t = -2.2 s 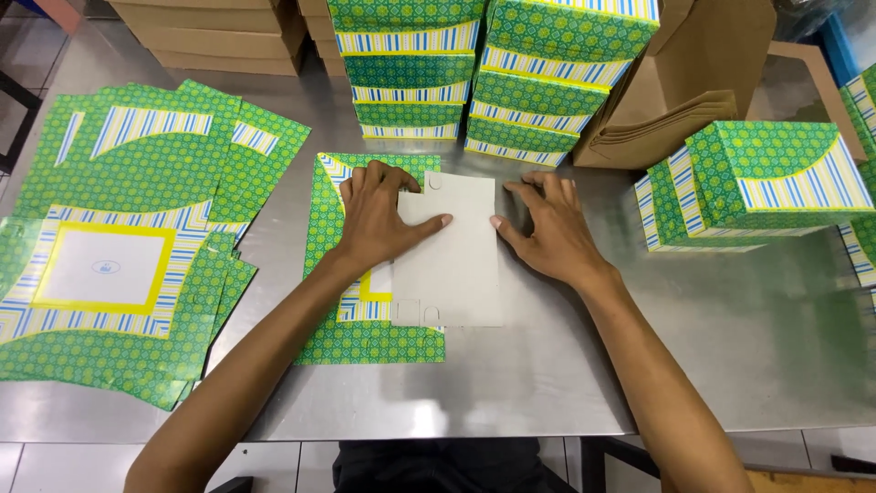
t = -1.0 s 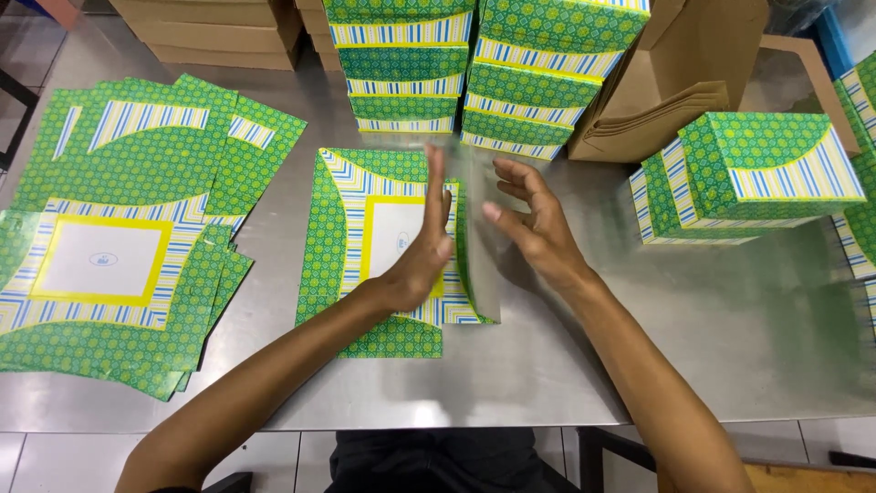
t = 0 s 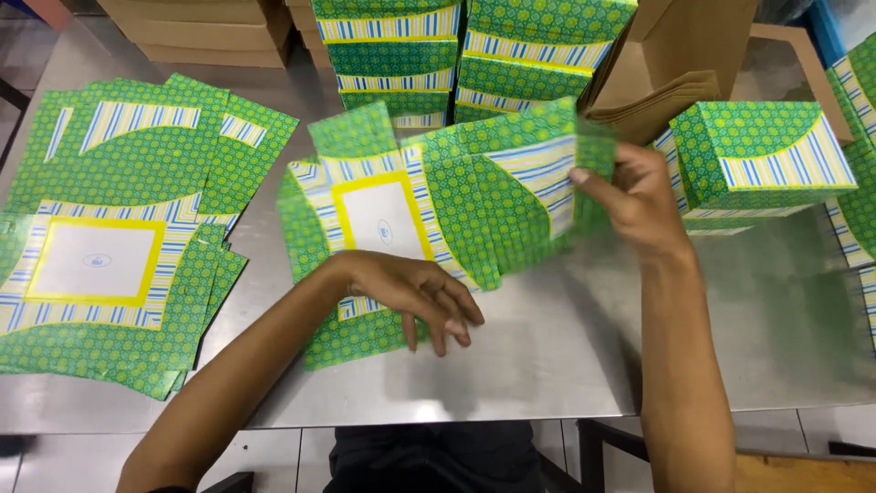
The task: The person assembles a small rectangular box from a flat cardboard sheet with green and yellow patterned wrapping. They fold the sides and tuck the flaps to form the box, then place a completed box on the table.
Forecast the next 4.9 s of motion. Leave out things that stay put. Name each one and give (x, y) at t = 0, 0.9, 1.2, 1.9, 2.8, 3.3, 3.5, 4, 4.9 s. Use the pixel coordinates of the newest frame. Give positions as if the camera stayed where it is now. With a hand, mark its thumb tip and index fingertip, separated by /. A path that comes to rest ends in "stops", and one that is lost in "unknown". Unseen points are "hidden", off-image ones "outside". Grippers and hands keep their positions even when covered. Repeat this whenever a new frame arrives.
green patterned cardboard box blank: (441, 212) (397, 216) (393, 227) (401, 232) (391, 225) (386, 220) stops
left hand: (456, 333)/(481, 326) (281, 132)/(288, 116) (311, 159)/(308, 135) (368, 166)/(356, 117) (491, 260)/(497, 256) (496, 253)/(503, 245) (499, 247)/(511, 239) (500, 254)/(511, 250) (506, 273)/(519, 255)
right hand: (564, 176)/(564, 147) (567, 250)/(548, 235) (529, 266)/(504, 253) (547, 292)/(514, 251) (514, 272)/(530, 243) (515, 275)/(511, 273) (515, 264)/(512, 269) (513, 256)/(523, 271) (520, 263)/(522, 254)

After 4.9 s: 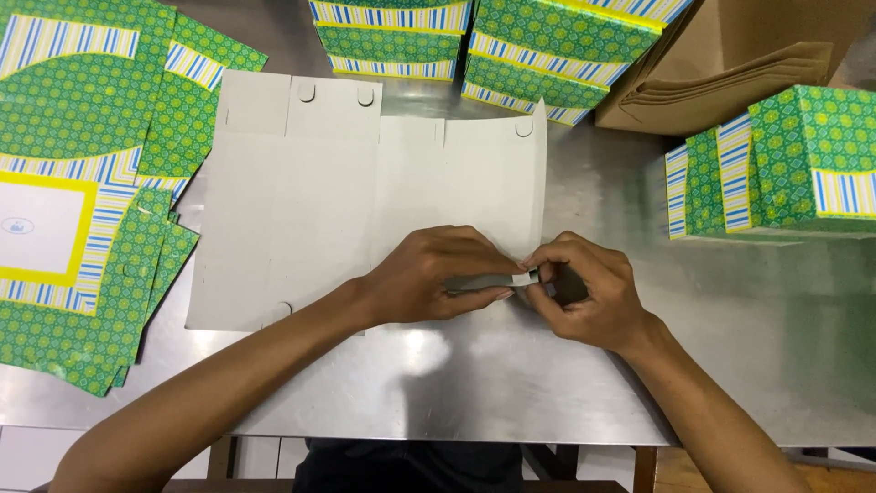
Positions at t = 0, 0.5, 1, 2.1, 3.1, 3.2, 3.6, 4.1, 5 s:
green patterned cardboard box blank: (372, 203) (372, 202) (365, 209) (370, 212) (430, 220) stops
left hand: (508, 292)/(526, 273) (504, 278)/(519, 273) (465, 213)/(469, 174) (305, 196)/(215, 121) (298, 245)/(348, 201) (300, 250)/(336, 205) (296, 259)/(335, 199) (313, 253)/(324, 217) (355, 236)/(368, 228)
right hand: (526, 272)/(529, 264) (523, 283)/(531, 300) (550, 317)/(554, 312) (408, 235)/(401, 172) (459, 220)/(471, 169) (463, 216)/(484, 173) (374, 349)/(364, 273) (376, 345)/(384, 266) (387, 301)/(375, 294)

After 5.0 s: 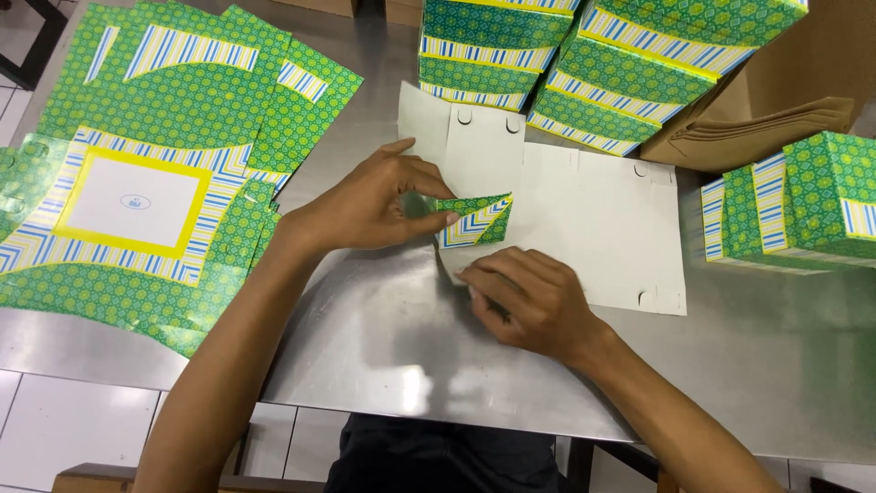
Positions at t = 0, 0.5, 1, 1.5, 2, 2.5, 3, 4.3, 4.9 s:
left hand: (456, 225)/(467, 219) (468, 248)/(485, 231) (471, 249)/(479, 250) (478, 282)/(486, 251) (463, 280)/(468, 262) (470, 253)/(463, 261) (447, 286)/(453, 298) (456, 287)/(460, 269) (429, 240)/(449, 217)
right hand: (472, 287)/(462, 280) (485, 263)/(485, 268) (496, 255)/(495, 274) (492, 252)/(494, 263) (481, 278)/(490, 260) (476, 280)/(476, 263) (474, 297)/(460, 299) (474, 282)/(467, 270) (515, 301)/(511, 267)

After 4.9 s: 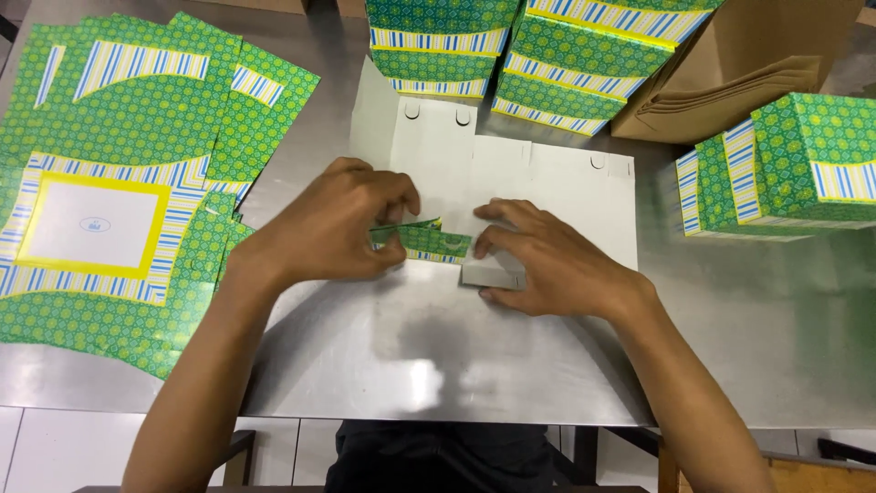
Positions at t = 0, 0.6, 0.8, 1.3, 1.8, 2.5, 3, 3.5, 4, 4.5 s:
left hand: (393, 240)/(411, 216) (455, 253)/(457, 261) (469, 251)/(466, 262) (483, 242)/(480, 263) (493, 247)/(487, 264) (494, 253)/(493, 266) (496, 258)/(492, 269) (494, 251)/(490, 263) (495, 251)/(493, 260) (500, 269)/(493, 262)
right hand: (488, 295)/(482, 261) (538, 244)/(537, 244) (519, 233)/(507, 231) (518, 234)/(502, 229) (526, 235)/(512, 229) (520, 237)/(505, 236) (517, 238)/(500, 235) (516, 236)/(501, 233) (513, 245)/(499, 241) (508, 256)/(500, 253)

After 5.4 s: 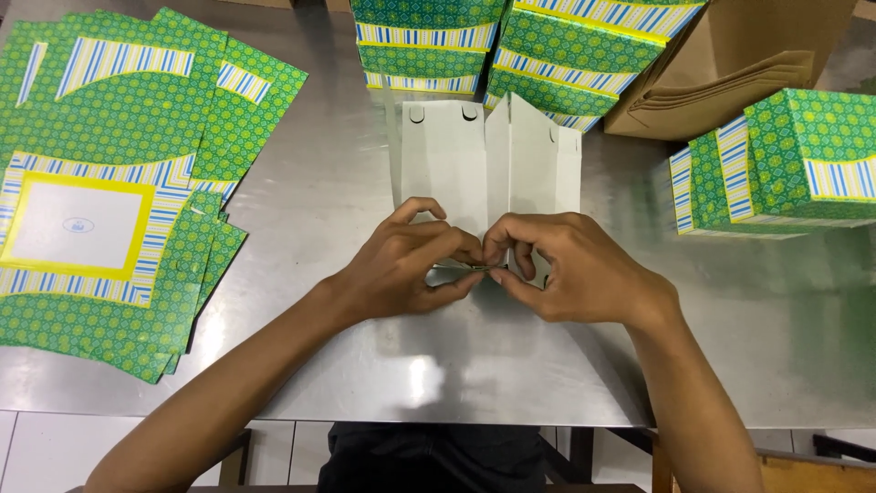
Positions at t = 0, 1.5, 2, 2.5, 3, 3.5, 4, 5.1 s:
green patterned cardboard box blank: (482, 185) (432, 264) (407, 220) (435, 197) (428, 195) (428, 189) (421, 184) (401, 169)
left hand: (483, 272)/(479, 261) (495, 397)/(504, 321) (478, 272)/(478, 214) (484, 295)/(477, 243) (476, 308)/(465, 246) (482, 308)/(479, 234) (457, 247)/(468, 221) (455, 210)/(471, 198)
right hand: (501, 277)/(493, 269) (545, 178)/(500, 164) (521, 235)/(529, 170) (547, 186)/(532, 183) (576, 301)/(518, 260) (531, 254)/(515, 243) (488, 235)/(484, 227) (495, 219)/(488, 232)

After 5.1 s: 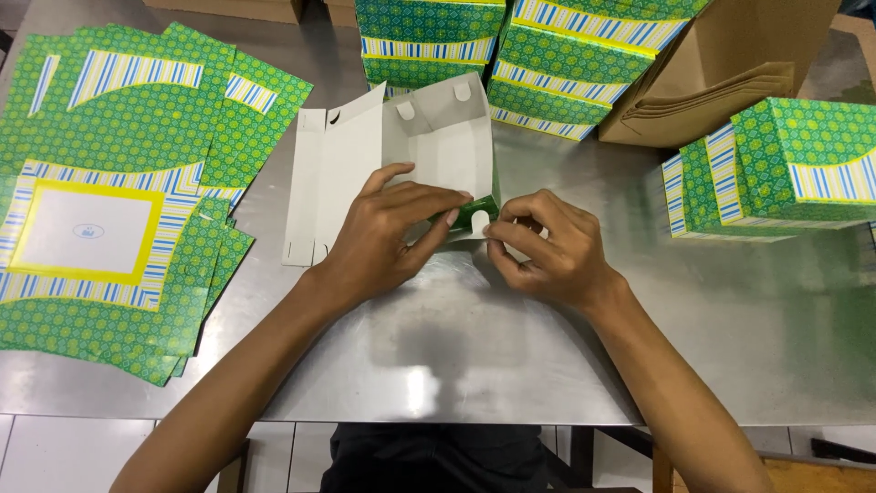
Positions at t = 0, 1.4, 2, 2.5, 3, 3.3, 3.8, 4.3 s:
left hand: (456, 214)/(471, 202) (457, 220)/(476, 210) (456, 218)/(477, 205) (454, 219)/(475, 206) (463, 231)/(482, 219) (478, 251)/(488, 231) (482, 253)/(489, 248) (474, 254)/(480, 238)
right hand: (494, 223)/(488, 235) (490, 218)/(488, 235) (494, 218)/(490, 231) (495, 219)/(492, 231) (493, 217)/(490, 228) (494, 230)/(493, 214) (495, 245)/(505, 243) (485, 246)/(492, 251)

